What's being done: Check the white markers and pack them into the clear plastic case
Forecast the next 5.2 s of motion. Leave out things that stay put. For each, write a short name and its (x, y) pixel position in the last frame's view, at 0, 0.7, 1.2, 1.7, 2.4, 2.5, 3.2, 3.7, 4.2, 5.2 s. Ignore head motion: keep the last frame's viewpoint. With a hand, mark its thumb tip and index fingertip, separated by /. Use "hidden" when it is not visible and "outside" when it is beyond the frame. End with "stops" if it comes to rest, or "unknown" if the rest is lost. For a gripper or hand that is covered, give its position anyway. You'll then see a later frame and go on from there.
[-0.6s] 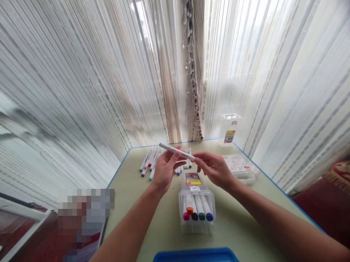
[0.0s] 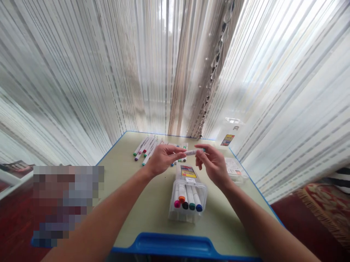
white marker with teal ends: (192, 152) (188, 140) (190, 149) (192, 154) (190, 155) (190, 156) (190, 154) (190, 154) (190, 154) (187, 150)
left hand: (187, 156)/(187, 153) (172, 133)/(174, 133) (174, 148)/(174, 147) (178, 154)/(179, 153) (176, 155)/(177, 154) (176, 155)/(177, 153) (173, 152)/(174, 150) (174, 153)/(175, 150) (173, 153)/(175, 150) (164, 147)/(167, 147)
right hand: (197, 151)/(195, 146) (207, 141)/(203, 141) (205, 153)/(205, 152) (212, 153)/(207, 153) (208, 154)/(203, 155) (208, 155)/(203, 156) (207, 155)/(203, 154) (208, 154)/(205, 154) (208, 155)/(205, 154) (209, 153)/(205, 150)

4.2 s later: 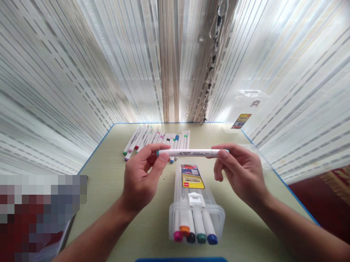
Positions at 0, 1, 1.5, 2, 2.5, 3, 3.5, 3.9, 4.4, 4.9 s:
white marker with teal ends: (192, 153) (187, 148) (187, 148) (188, 146) (188, 145) (188, 145) (189, 144) (188, 145) stops
left hand: (167, 156)/(170, 149) (152, 149)/(158, 147) (151, 148)/(157, 146) (155, 151)/(157, 144) (160, 149)/(158, 140) (161, 148)/(157, 140) (162, 146)/(159, 140) (161, 149)/(159, 143) (160, 149)/(159, 144) (159, 150)/(161, 145)
right hand: (219, 152)/(214, 150) (219, 148)/(214, 142) (220, 149)/(214, 143) (219, 150)/(214, 142) (220, 150)/(215, 143) (219, 153)/(215, 142) (218, 155)/(214, 143) (215, 153)/(212, 144) stops

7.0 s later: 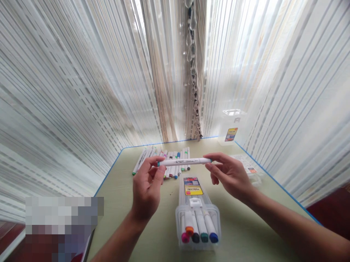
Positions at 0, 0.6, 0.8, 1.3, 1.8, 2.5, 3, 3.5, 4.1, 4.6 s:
white marker with teal ends: (185, 162) (185, 162) (186, 161) (186, 161) (187, 161) (188, 163) (190, 167) (190, 163) stops
left hand: (164, 166)/(164, 161) (165, 167)/(165, 162) (164, 167)/(165, 162) (165, 167)/(165, 163) (166, 166)/(165, 160) (166, 164)/(166, 162) (176, 171)/(169, 168) (168, 165)/(171, 164) (165, 164)/(169, 162) (171, 165)/(170, 162)
right hand: (206, 165)/(204, 160) (207, 164)/(204, 159) (207, 164)/(204, 159) (207, 164)/(205, 158) (208, 163)/(205, 157) (209, 160)/(207, 166) (205, 167)/(207, 167) (212, 156)/(206, 158) (212, 161)/(206, 155) (210, 158)/(205, 161)

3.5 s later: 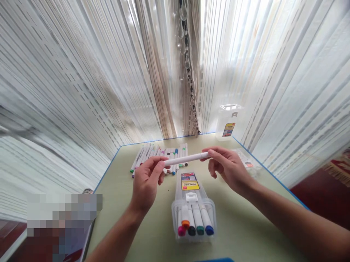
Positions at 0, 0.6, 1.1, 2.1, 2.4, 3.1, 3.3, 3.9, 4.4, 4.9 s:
right hand: (208, 151)/(202, 153) (209, 156)/(203, 150) (206, 153)/(202, 157) (210, 150)/(199, 153) (209, 151)/(202, 152) (205, 154)/(204, 166) (203, 156)/(204, 165) (200, 158)/(199, 160) (205, 153)/(198, 155) (197, 167)/(197, 162)

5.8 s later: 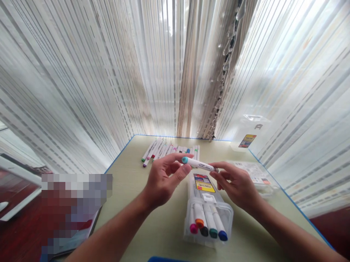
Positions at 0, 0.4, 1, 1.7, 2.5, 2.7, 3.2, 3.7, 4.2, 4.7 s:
white marker with teal ends: (199, 164) (198, 164) (196, 161) (196, 159) (197, 161) (198, 160) (195, 158) (196, 157) (196, 159) (200, 162)
left hand: (191, 166)/(194, 157) (190, 164)/(192, 158) (176, 154)/(177, 152) (179, 153)/(176, 150) (189, 163)/(186, 157) (186, 157)/(184, 154) (183, 155)/(180, 155) (180, 153)/(176, 155) (179, 153)/(177, 154) (180, 153)/(180, 156)
right hand: (212, 173)/(208, 170) (212, 173)/(208, 170) (216, 174)/(217, 164) (219, 175)/(219, 160) (215, 168)/(209, 164) (217, 168)/(213, 164) (220, 168)/(214, 162) (218, 167)/(214, 162) (218, 169)/(215, 163) (221, 170)/(219, 166)

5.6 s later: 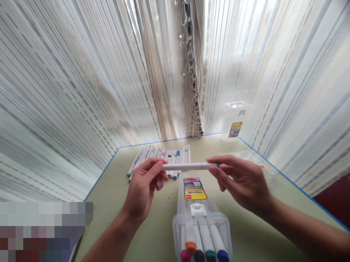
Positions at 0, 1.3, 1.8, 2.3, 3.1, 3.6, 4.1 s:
white marker with teal ends: (189, 167) (187, 167) (185, 166) (184, 165) (185, 167) (269, 185) hidden
left hand: (164, 163)/(167, 165) (162, 163)/(165, 163) (162, 164)/(166, 162) (167, 166)/(167, 164) (159, 162)/(164, 163) (154, 163)/(161, 162) (157, 164)/(164, 162)
right hand: (210, 170)/(206, 164) (208, 173)/(204, 168) (208, 172)/(203, 169) (208, 171)/(203, 168) (207, 174)/(204, 166) outside/(344, 189) unknown

